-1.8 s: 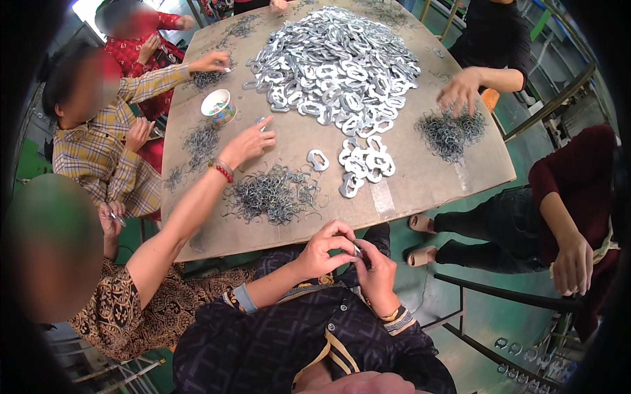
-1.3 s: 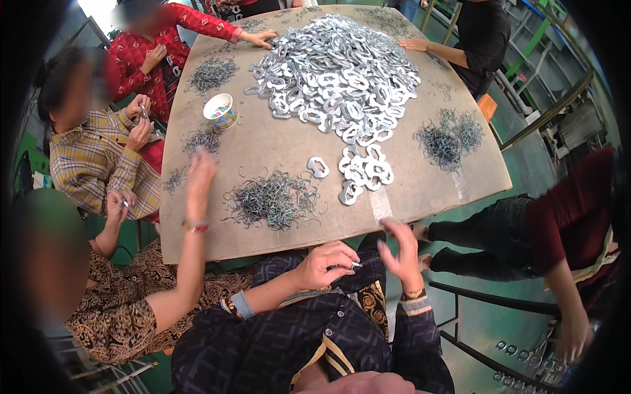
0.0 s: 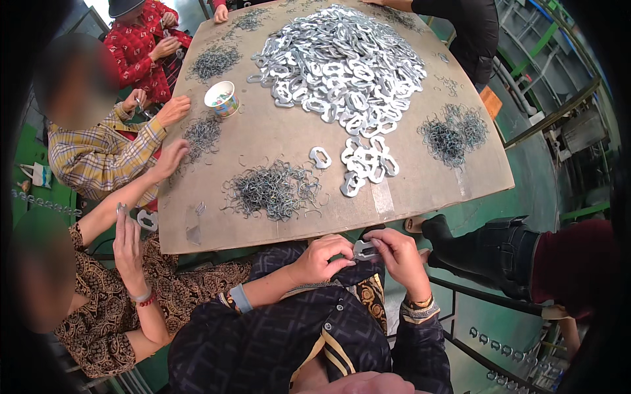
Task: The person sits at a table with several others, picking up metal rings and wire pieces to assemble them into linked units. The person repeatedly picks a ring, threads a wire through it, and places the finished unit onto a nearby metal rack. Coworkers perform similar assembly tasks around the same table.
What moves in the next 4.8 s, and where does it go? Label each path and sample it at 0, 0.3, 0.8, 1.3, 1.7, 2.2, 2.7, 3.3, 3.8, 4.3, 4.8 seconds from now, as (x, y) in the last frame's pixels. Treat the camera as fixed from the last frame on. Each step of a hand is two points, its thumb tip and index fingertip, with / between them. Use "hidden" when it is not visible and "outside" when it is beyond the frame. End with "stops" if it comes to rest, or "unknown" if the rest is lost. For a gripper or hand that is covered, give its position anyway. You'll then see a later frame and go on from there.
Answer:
bunch of linked metal rings: (350, 261) (351, 259) (354, 250) stops
flat silver oval ring: (319, 158) (319, 158) (319, 158) (319, 158) (319, 158) (319, 158) (338, 169) (341, 190) stops
small curved wire hook: hidden hidden hidden hidden hidden hidden hidden hidden hidden (323, 186) (330, 216)
left hand: (348, 264)/(347, 257) (348, 263)/(344, 258) (346, 261)/(344, 253) (302, 205)/(305, 195) (303, 175)/(304, 169) (299, 181)/(304, 177) (312, 161)/(320, 154) (318, 168)/(331, 163) (313, 182)/(313, 182) (317, 183)/(317, 183) (328, 215)/(325, 212)
right hand: (375, 241)/(369, 235) (364, 253)/(363, 236) (362, 253)/(364, 244) (367, 257)/(369, 250) (372, 256)/(373, 249) (369, 255)/(369, 247) (368, 255)/(368, 247) (365, 257)/(365, 248) (365, 257)/(365, 248) (361, 256)/(364, 246) (359, 252)/(364, 243)

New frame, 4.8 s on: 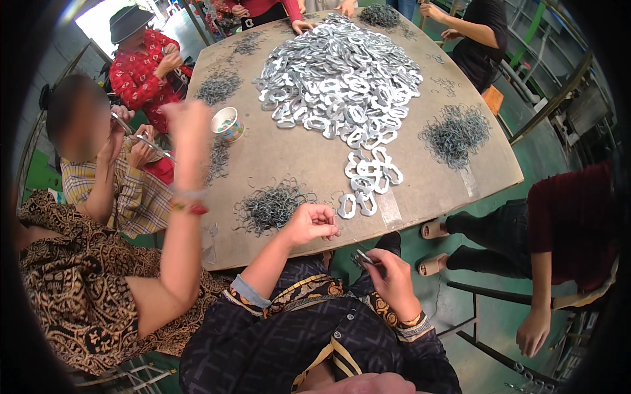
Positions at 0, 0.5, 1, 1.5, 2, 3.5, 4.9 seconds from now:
bunch of linked metal rings: (364, 259) (366, 259) (363, 269) (362, 272) (363, 259) (364, 259) (364, 264)
flat silver oval ring: (367, 203) (367, 203) (367, 203) (370, 206) (371, 242) hidden hidden
small curved wire hook: (336, 231) (360, 255) hidden hidden hidden hidden hidden
left hand: (334, 230)/(331, 228) (357, 264)/(354, 257) (358, 273)/(358, 270) (358, 277)/(356, 272) (358, 267)/(356, 261) (298, 202)/(295, 198) (316, 179)/(316, 174)
right hand: (366, 264)/(369, 255) (366, 265)/(373, 254) (378, 244)/(386, 230) (367, 211)/(378, 203) (372, 248)/(379, 244) (376, 265)/(378, 262) (369, 268)/(372, 264)

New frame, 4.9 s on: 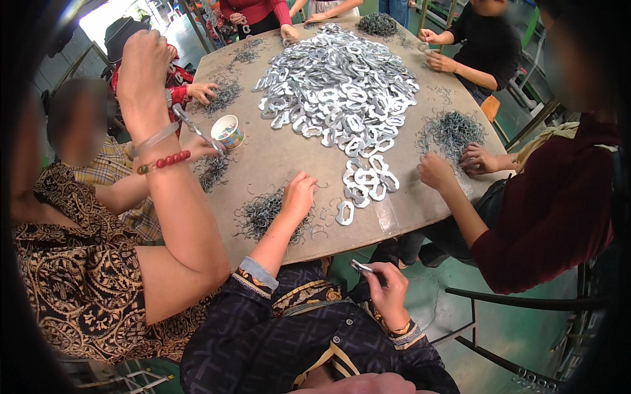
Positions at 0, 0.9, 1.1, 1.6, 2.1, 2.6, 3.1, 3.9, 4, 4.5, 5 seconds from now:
bunch of linked metal rings: (362, 268) (361, 259) (362, 260) (358, 272) (358, 274) (357, 261) (353, 258) (358, 261) stops
flat silver oval ring: (359, 195) (359, 195) (359, 195) (359, 195) (359, 189) (357, 235) (353, 249) hidden hidden hidden hidden
small curved wire hook: (319, 186) (354, 257) hidden hidden hidden hidden hidden hidden hidden hidden hidden
left hand: (315, 186)/(315, 181) (349, 263)/(349, 259) (351, 261)/(352, 258) (353, 276)/(354, 272) (353, 278)/(355, 273) (353, 266)/(352, 261) (352, 267)/(349, 262) (323, 210)/(319, 208) (315, 205)/(312, 201) (292, 210)/(290, 202) (303, 199)/(303, 196)
right hand: (367, 271)/(370, 267) (366, 264)/(370, 260) (364, 265)/(368, 261) (370, 240)/(374, 234) (358, 197)/(364, 184) (360, 241)/(366, 236) (360, 257)/(362, 252) (367, 267)/(371, 264) unknown

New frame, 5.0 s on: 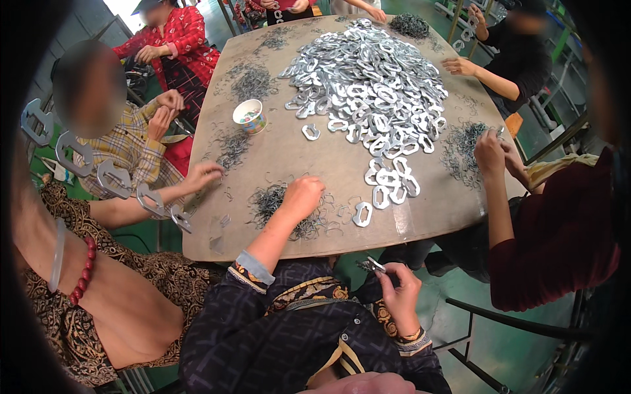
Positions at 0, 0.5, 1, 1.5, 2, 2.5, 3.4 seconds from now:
small curved wire hook: hidden hidden (317, 197) (353, 244) (364, 266) hidden hidden
left hand: (319, 194)/(320, 192) (312, 199)/(310, 198) (312, 204)/(311, 200) (348, 248)/(346, 243) (361, 273)/(361, 268) (367, 269)/(365, 266) (357, 274)/(357, 274)
right hand: (380, 272)/(384, 269) (378, 272)/(381, 269) (376, 272)/(379, 270) (375, 270)/(380, 267) (375, 272)/(379, 269) (372, 273)/(376, 269) (359, 222)/(369, 205)

